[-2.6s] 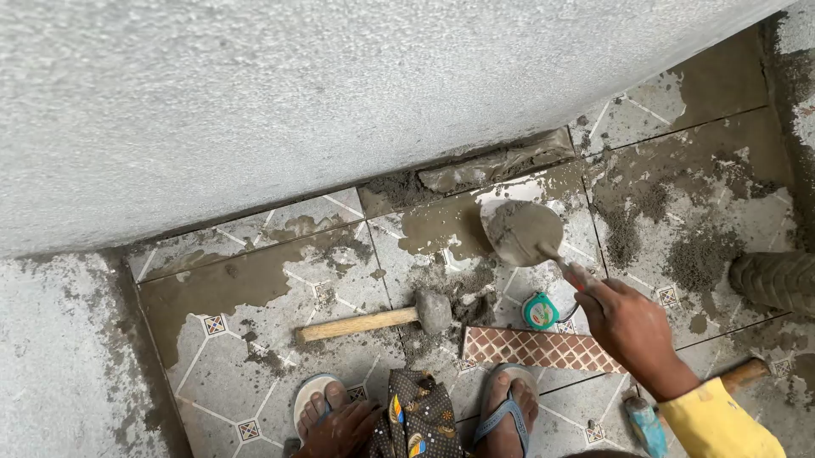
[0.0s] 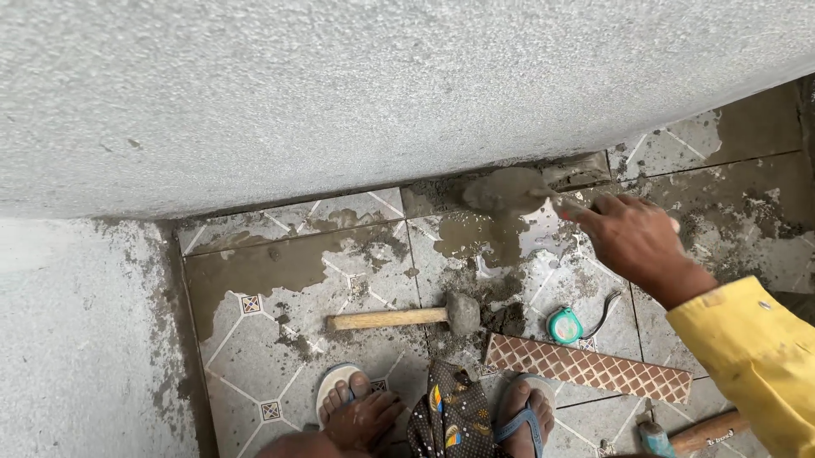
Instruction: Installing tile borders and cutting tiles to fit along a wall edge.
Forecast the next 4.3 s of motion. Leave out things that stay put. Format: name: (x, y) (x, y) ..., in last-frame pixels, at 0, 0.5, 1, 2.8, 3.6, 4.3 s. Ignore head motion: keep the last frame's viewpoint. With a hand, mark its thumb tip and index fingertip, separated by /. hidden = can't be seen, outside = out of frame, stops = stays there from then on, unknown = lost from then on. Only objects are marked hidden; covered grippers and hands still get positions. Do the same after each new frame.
round-bladed trowel with orange and grey handle: (550, 195) (482, 196) (479, 202) (574, 250) (611, 289) (550, 242)
right hand: (592, 221)/(564, 209) (510, 204)/(481, 193) (512, 219)/(474, 193) (606, 299)/(582, 272) (629, 326)/(636, 309) (551, 247)/(546, 251)

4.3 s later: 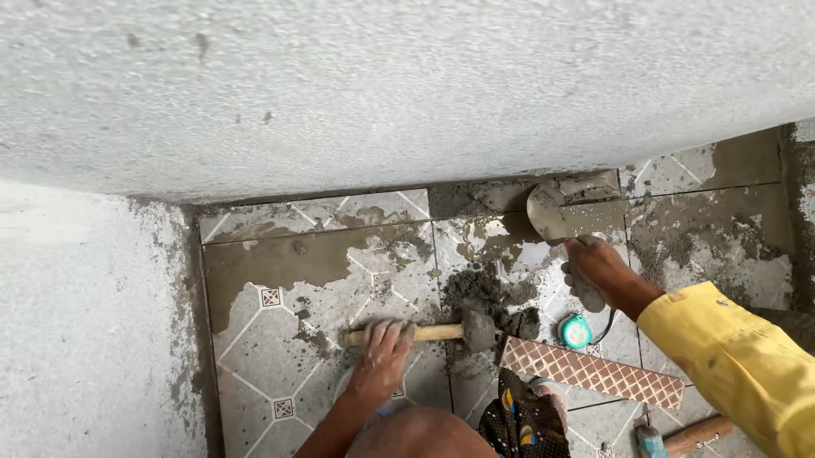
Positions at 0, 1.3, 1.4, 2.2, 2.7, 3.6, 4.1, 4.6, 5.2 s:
round-bladed trowel with orange and grey handle: (567, 239) (548, 211) (539, 209) (547, 201) (694, 189) (538, 215) (526, 213) (516, 228) (517, 220)
left hand: (404, 349)/(411, 327) (404, 382)/(403, 357) (403, 382)/(403, 357) (401, 380)/(401, 358) (393, 383)/(394, 362) (399, 379)/(399, 357) (399, 379)/(400, 357) (398, 377)/(401, 356) (385, 377)/(389, 358)
right hand: (570, 244)/(562, 248) (575, 240)/(554, 216) (569, 236)/(541, 207) (563, 212)/(546, 195) (703, 215)/(715, 215) (553, 236)/(549, 224) (538, 228)/(539, 224) (522, 226)/(523, 243) (529, 221)/(524, 219)

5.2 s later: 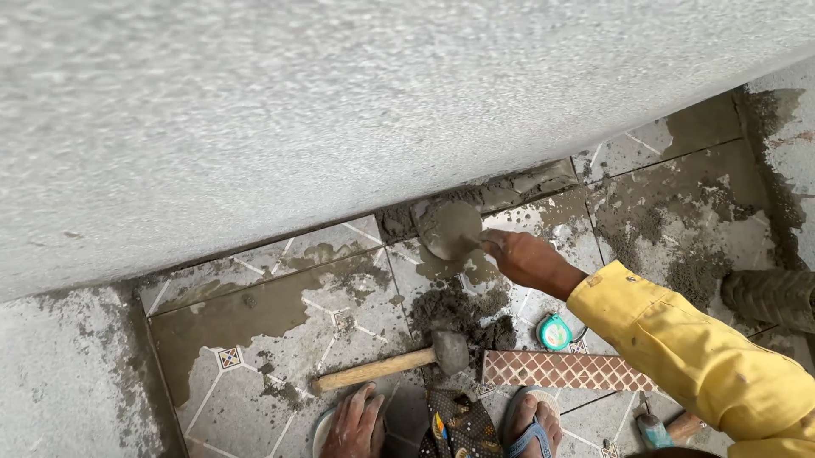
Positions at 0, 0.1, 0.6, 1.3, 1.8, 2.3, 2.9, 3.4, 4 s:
round-bladed trowel with orange and grey handle: (475, 240) (499, 234) (587, 232) (511, 216) (430, 236) (378, 276) (480, 305) (482, 262) (501, 239)
left hand: (375, 418)/(377, 397) (374, 418)/(376, 396) (384, 420)/(385, 397) (390, 422)/(393, 401) (384, 422)/(392, 405) (386, 424)/(390, 403) (381, 426)/(386, 404) stops
right hand: (485, 241)/(484, 236) (510, 237)/(506, 233) (607, 224)/(594, 228) (534, 212)/(527, 219) (450, 228)/(443, 225) (407, 265)/(403, 262) (515, 330)/(515, 293) (491, 275)/(491, 252) (510, 240)/(509, 230)

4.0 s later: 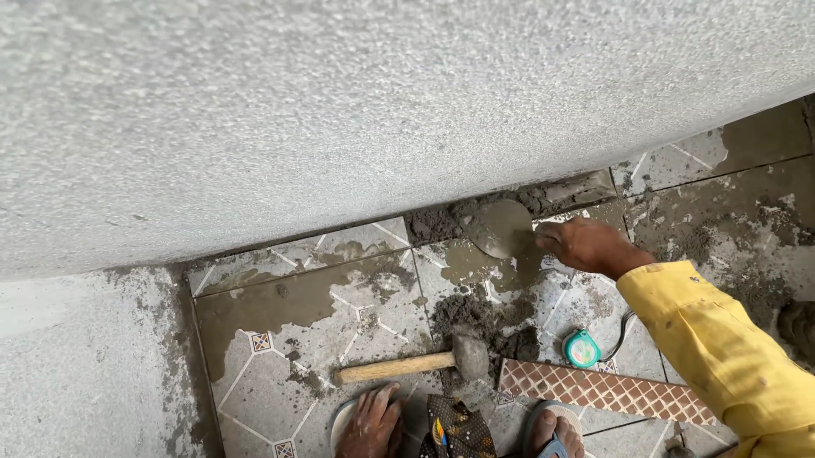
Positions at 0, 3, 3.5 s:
round-bladed trowel with orange and grey handle: (530, 237) (537, 360) (537, 360)
mortar-coated cut plastic container: (798, 328) (503, 243) (562, 234)
left hand: (392, 414)/(400, 393) outside outside/(414, 430)
right hand: (539, 240)/(540, 230) (512, 252)/(539, 242) (563, 235)/(593, 238)

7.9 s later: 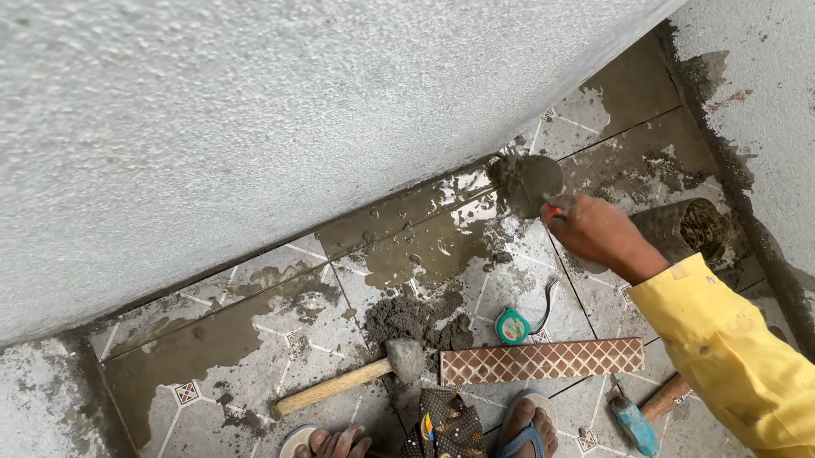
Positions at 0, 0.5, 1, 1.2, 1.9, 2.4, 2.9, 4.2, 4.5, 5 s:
round-bladed trowel with orange and grey handle: (549, 201) (569, 212) (582, 293) (589, 295) stops
cut tile strip with brown lattice back: (541, 361) (541, 361) (541, 361) (541, 361) (579, 400) (647, 356) (543, 283) (438, 223) (445, 219) (448, 211)
right hand: (547, 215)/(550, 212) (573, 235)/(577, 212) (583, 317)/(591, 298) (588, 330)/(602, 307) (557, 414)/(542, 365) (644, 343)/(587, 308) (554, 275)/(512, 248) (514, 220)/(507, 214) (522, 191)/(524, 181) (523, 186)/(519, 182)

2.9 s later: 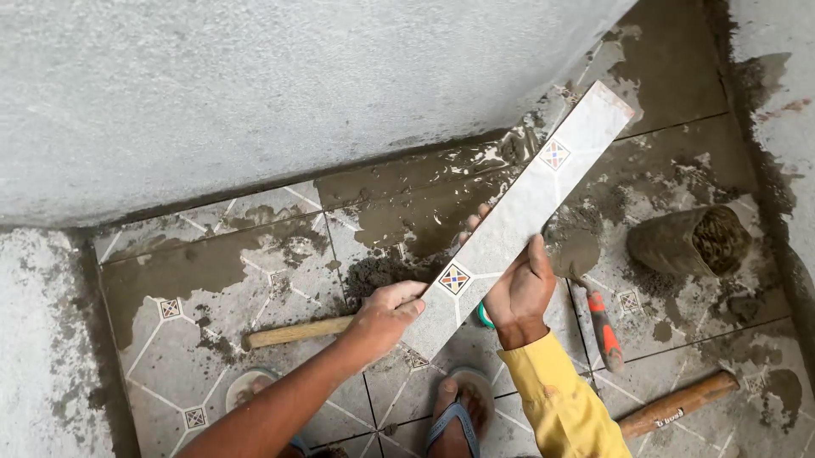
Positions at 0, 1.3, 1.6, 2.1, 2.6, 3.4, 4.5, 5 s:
cut tile strip with brown lattice back: (516, 220) (441, 180) (447, 172) (450, 163) (554, 211) (432, 254) (447, 171) (443, 170)
left hand: (422, 302)/(431, 290) (370, 232)/(352, 183) (373, 226)/(356, 179) (371, 221)/(358, 173) (470, 337)/(439, 287) (344, 244)/(355, 239) (326, 198)/(313, 190) (328, 198)/(312, 192)
right hand: (540, 233)/(504, 203) (521, 193)/(517, 187) (537, 166)/(541, 158) (538, 160)/(535, 157) (512, 283)/(517, 272) (500, 240)/(509, 228) (538, 146)/(542, 134) (534, 147)/(537, 137)

